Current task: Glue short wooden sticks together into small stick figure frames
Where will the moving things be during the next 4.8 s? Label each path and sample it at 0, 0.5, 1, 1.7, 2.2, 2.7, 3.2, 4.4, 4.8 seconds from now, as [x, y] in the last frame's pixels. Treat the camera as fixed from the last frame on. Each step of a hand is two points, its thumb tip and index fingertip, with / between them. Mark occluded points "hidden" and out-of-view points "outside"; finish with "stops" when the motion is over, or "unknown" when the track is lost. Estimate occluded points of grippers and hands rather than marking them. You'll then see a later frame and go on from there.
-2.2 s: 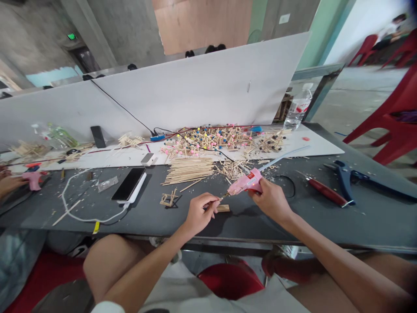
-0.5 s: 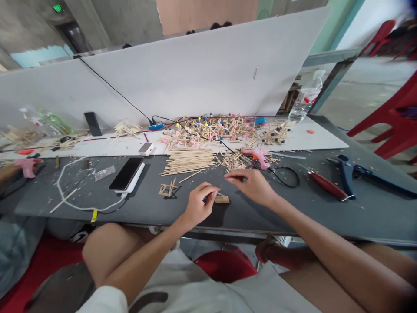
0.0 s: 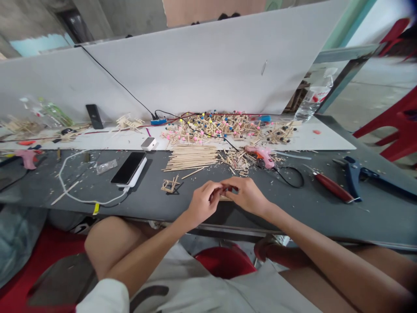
left hand: [219, 192]/[223, 190] [219, 192]/[224, 192] [218, 191]/[223, 191] [216, 194]/[221, 195] [215, 195]/[220, 196] [216, 190]/[222, 190] [224, 188]/[224, 193] [227, 186]/[227, 192] [227, 186]/[227, 192]

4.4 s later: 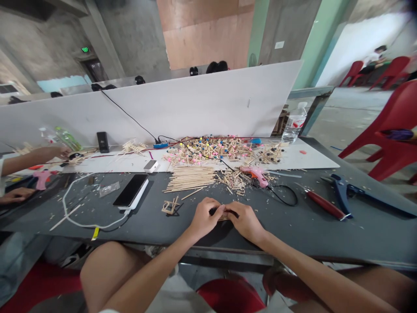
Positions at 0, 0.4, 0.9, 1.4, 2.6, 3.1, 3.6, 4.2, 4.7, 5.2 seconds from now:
left hand: [225, 206]/[226, 212] [225, 205]/[226, 212] [225, 206]/[225, 212] [226, 207]/[226, 212] [229, 211]/[226, 212] [230, 212]/[225, 212] [229, 212]/[226, 213] [228, 211]/[225, 214] stops

